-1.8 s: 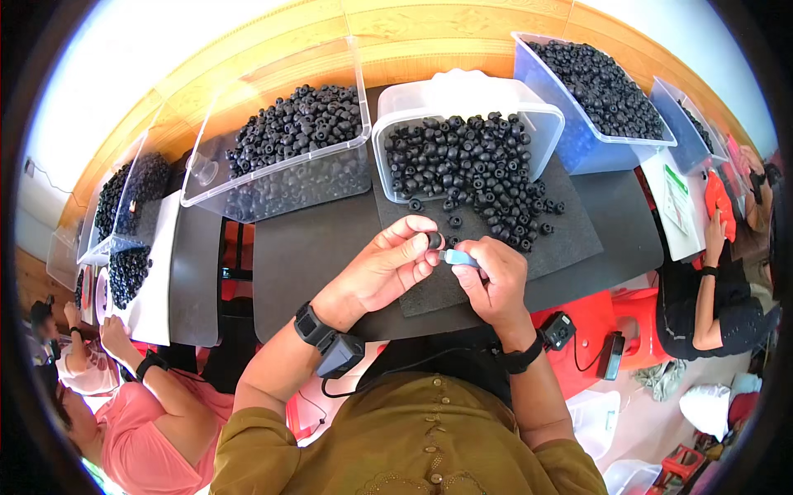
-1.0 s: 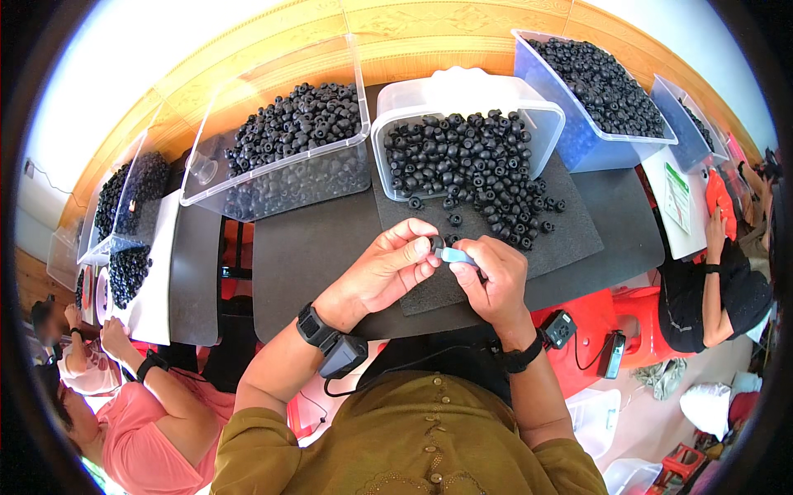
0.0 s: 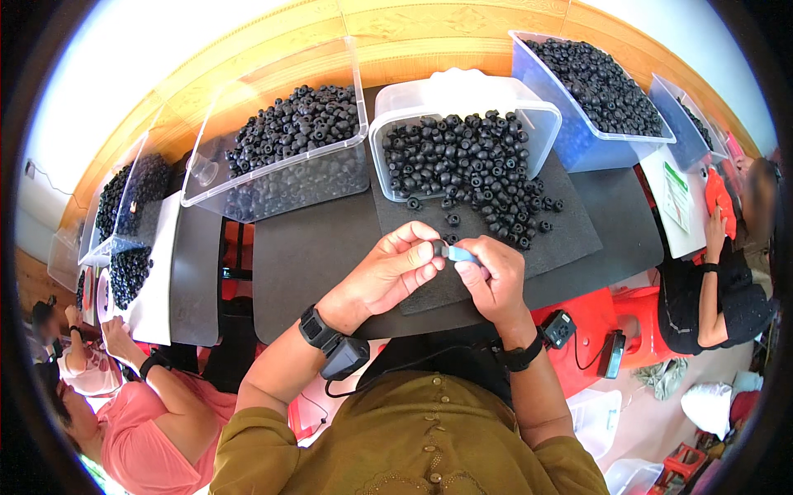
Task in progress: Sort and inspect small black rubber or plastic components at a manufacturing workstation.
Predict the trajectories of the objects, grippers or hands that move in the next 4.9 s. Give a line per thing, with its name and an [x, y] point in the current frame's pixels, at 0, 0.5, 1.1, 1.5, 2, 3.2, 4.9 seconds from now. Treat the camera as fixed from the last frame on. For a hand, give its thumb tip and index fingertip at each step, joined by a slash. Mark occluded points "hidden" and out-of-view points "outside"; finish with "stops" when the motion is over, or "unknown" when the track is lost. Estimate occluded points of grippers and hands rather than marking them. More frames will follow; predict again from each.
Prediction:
small blue trimming knife: [461, 255] [459, 255] [479, 255] [515, 240] [507, 219] [463, 236] [453, 242]
small black rubber cap: [439, 249] [435, 247] [458, 270] [304, 129] hidden hidden hidden
small black rubber cap: [451, 239] [451, 239] [451, 239] [451, 239] hidden [433, 223] [434, 229]
left hand: [423, 245]/[432, 238] [422, 242]/[429, 237] [452, 271]/[454, 262] [302, 143]/[291, 127] [455, 251]/[459, 236] [416, 215]/[431, 213] [417, 223]/[432, 218]
right hand: [455, 261]/[461, 252] [454, 261]/[460, 250] [461, 262]/[468, 250] [497, 240]/[495, 234] [492, 225]/[482, 221] [457, 242]/[460, 232] [450, 248]/[454, 238]

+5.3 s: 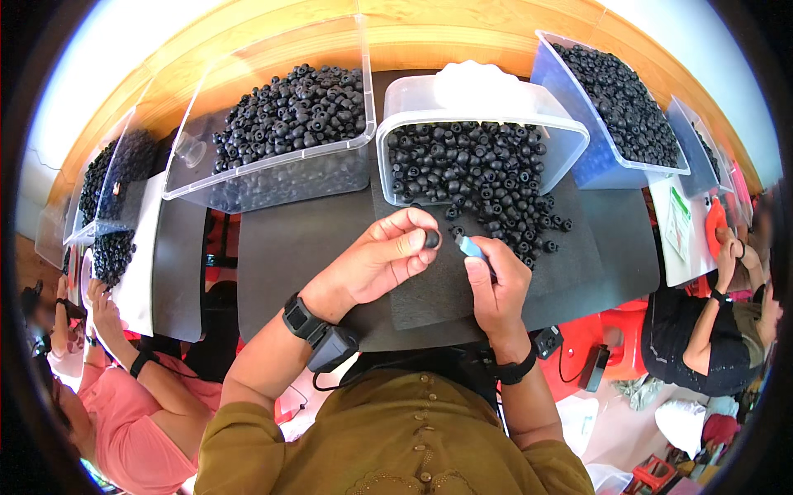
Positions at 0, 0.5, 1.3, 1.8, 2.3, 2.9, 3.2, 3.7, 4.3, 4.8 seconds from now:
small blue trimming knife: [472, 250] [455, 268] [460, 259] [456, 256] [454, 256] [479, 231] [488, 251] [484, 257] [513, 241] [507, 248]
small black rubber cap: [430, 239] [438, 243] [437, 240] [437, 243] [434, 241] [438, 258] [441, 247] [459, 279] hidden hidden
left hand: [416, 233]/[430, 226] [423, 233]/[439, 233] [419, 231]/[437, 228] [421, 234]/[437, 229] [421, 233]/[433, 227] [422, 248]/[433, 243] [428, 239]/[437, 236] [446, 270]/[455, 265] [433, 248]/[440, 232] [449, 244]/[458, 234]
right hand: [467, 255]/[470, 243] [446, 275]/[456, 232] [455, 264]/[461, 255] [451, 264]/[459, 256] [450, 264]/[458, 255] [477, 241]/[478, 235] [465, 258]/[477, 243] [463, 263]/[467, 255] [492, 245]/[492, 236] [488, 251]/[489, 241]

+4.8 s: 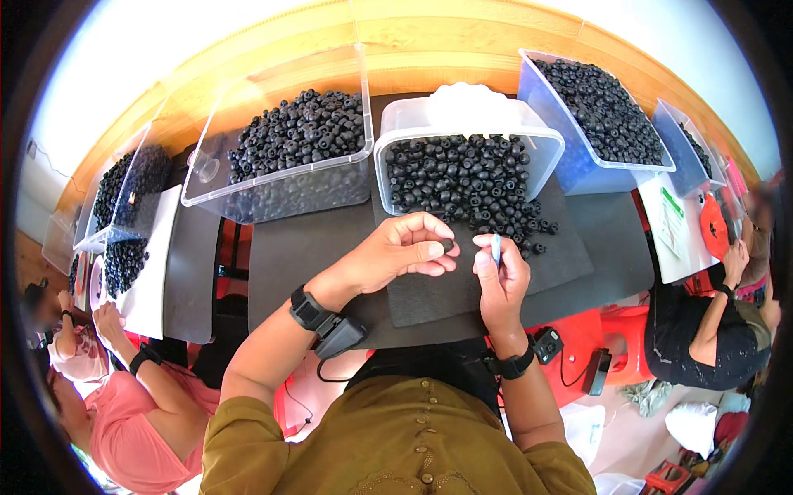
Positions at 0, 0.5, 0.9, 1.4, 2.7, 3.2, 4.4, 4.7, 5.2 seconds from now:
small blue trimming knife: [496, 249] [466, 254] [451, 258] [447, 259] [473, 257] [494, 261] [495, 259] [497, 252] [500, 254]
small black rubber cap: [445, 245] [428, 245] [423, 242] [426, 239] [439, 258] hidden hidden hidden hidden
left hand: [441, 245]/[450, 238] [414, 236]/[433, 238] [408, 232]/[424, 230] [411, 237]/[426, 228] [428, 254]/[435, 252] [360, 219]/[359, 209] [449, 232]/[454, 186] [440, 230]/[453, 199] [396, 255]/[400, 241]
right hand: [478, 252]/[479, 243] [459, 260]/[462, 250] [445, 266]/[450, 256] [442, 267]/[448, 256] [452, 269]/[461, 248] [459, 264]/[463, 256] [470, 255]/[468, 251] stops

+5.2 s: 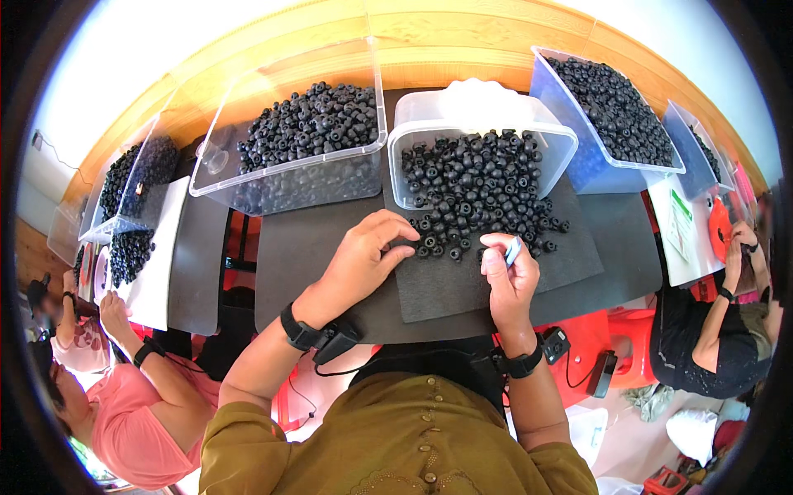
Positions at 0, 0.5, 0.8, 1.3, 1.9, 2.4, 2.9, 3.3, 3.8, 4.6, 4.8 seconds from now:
small blue trimming knife: [512, 251] [509, 254] [496, 259] [498, 253] [466, 257] [457, 257] [457, 256] [487, 247] [457, 260] [458, 257] [464, 252]
small black rubber cap: [423, 251] [439, 241] [464, 254] [448, 242] [439, 238] [438, 242] [437, 244] [436, 245] [441, 243] [440, 243] [440, 250]
left hand: [407, 250]/[411, 236] [436, 256]/[440, 234] [457, 265]/[472, 241] [435, 239]/[449, 228] [425, 233]/[442, 224] [425, 234]/[441, 228] [424, 234]/[440, 231] [425, 234]/[435, 235] stops
right hand: [486, 249]/[482, 242] [481, 251]/[480, 244] [468, 257]/[474, 249] [485, 259]/[482, 246] [460, 263]/[463, 252] [452, 266]/[459, 253] [454, 262]/[462, 251] [480, 250]/[480, 242] [452, 266]/[459, 255] [454, 263]/[462, 253] [458, 258]/[464, 250]

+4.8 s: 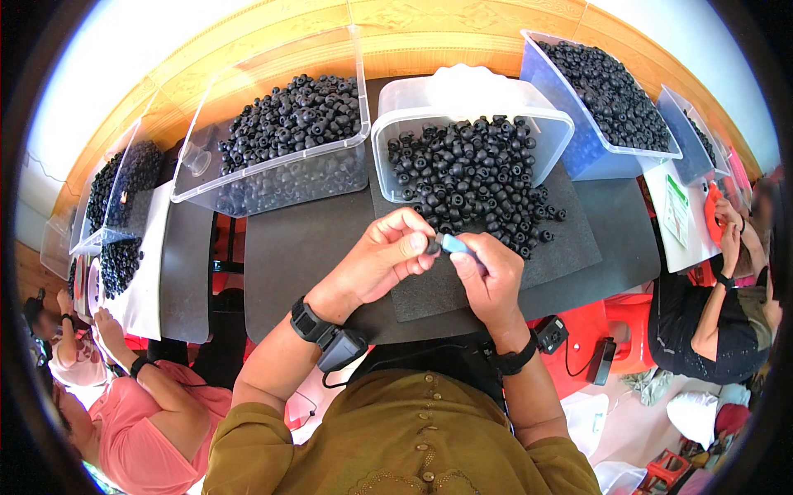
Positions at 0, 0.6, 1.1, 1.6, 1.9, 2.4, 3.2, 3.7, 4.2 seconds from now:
small blue trimming knife: [457, 246] [481, 250] [491, 243] [482, 249] [466, 253] [447, 260] [475, 228] [469, 258] [471, 262]
small black rubber cap: [432, 246] [451, 280] hidden hidden hidden hidden hidden hidden hidden
small black rubber cap: hidden hidden [415, 249] [427, 248] [424, 242] [422, 244] [438, 297] [442, 263] [444, 271]
left hand: [419, 233]/[426, 233] [443, 269]/[444, 266] [387, 215]/[389, 197] [425, 260]/[432, 241] [415, 253]/[429, 230] [406, 242]/[421, 229] [425, 284]/[433, 276] [429, 261]/[438, 255] [434, 268]/[442, 262]
right hand: [451, 254]/[457, 245] [454, 259]/[462, 245] [473, 245]/[477, 236] [465, 248]/[471, 239] [459, 259]/[458, 246] [441, 268]/[449, 256] [470, 240]/[470, 233] [443, 271]/[453, 250] [447, 268]/[451, 259]

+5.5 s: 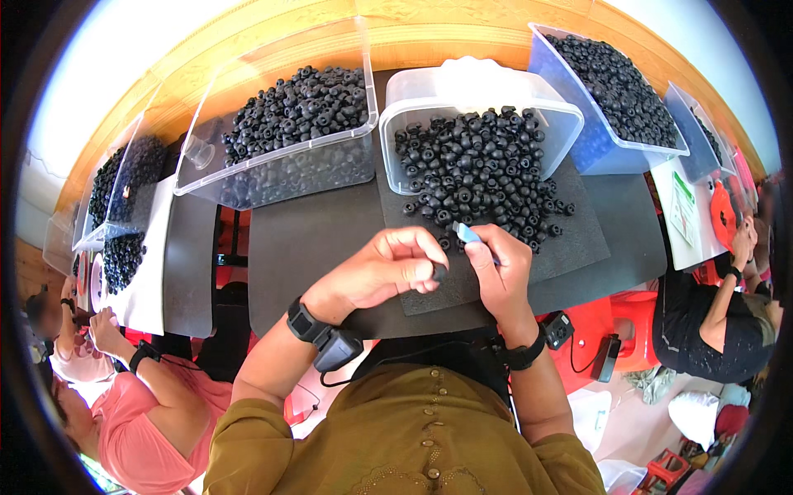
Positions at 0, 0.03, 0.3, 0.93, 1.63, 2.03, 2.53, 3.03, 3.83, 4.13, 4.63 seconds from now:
small blue trimming knife: [470, 236] [468, 236] [475, 248] [488, 241] [496, 238] [479, 248] [457, 251] [452, 251] [451, 251] [458, 244] [469, 233]
small black rubber cap: [439, 271] [440, 274] [435, 252] hidden hidden hidden hidden hidden hidden hidden hidden
small black rubber cap: hidden hidden hidden [425, 237] [425, 237] [429, 230] [427, 231] [430, 237] [430, 238] [428, 237] [439, 274]
left hand: [423, 260]/[436, 253] [427, 271]/[440, 265] [424, 246]/[433, 242] [396, 232]/[398, 216] [421, 245]/[431, 228] [418, 227]/[433, 212] [412, 228]/[425, 213] [414, 235]/[426, 227] [416, 234]/[423, 225] [413, 233]/[423, 225] [425, 272]/[436, 262]
right hand: [459, 247]/[463, 244] [464, 241]/[466, 239] [458, 256]/[466, 244] [468, 244]/[472, 237] [474, 242]/[478, 237] [463, 252]/[467, 237] [450, 257]/[457, 245] stops

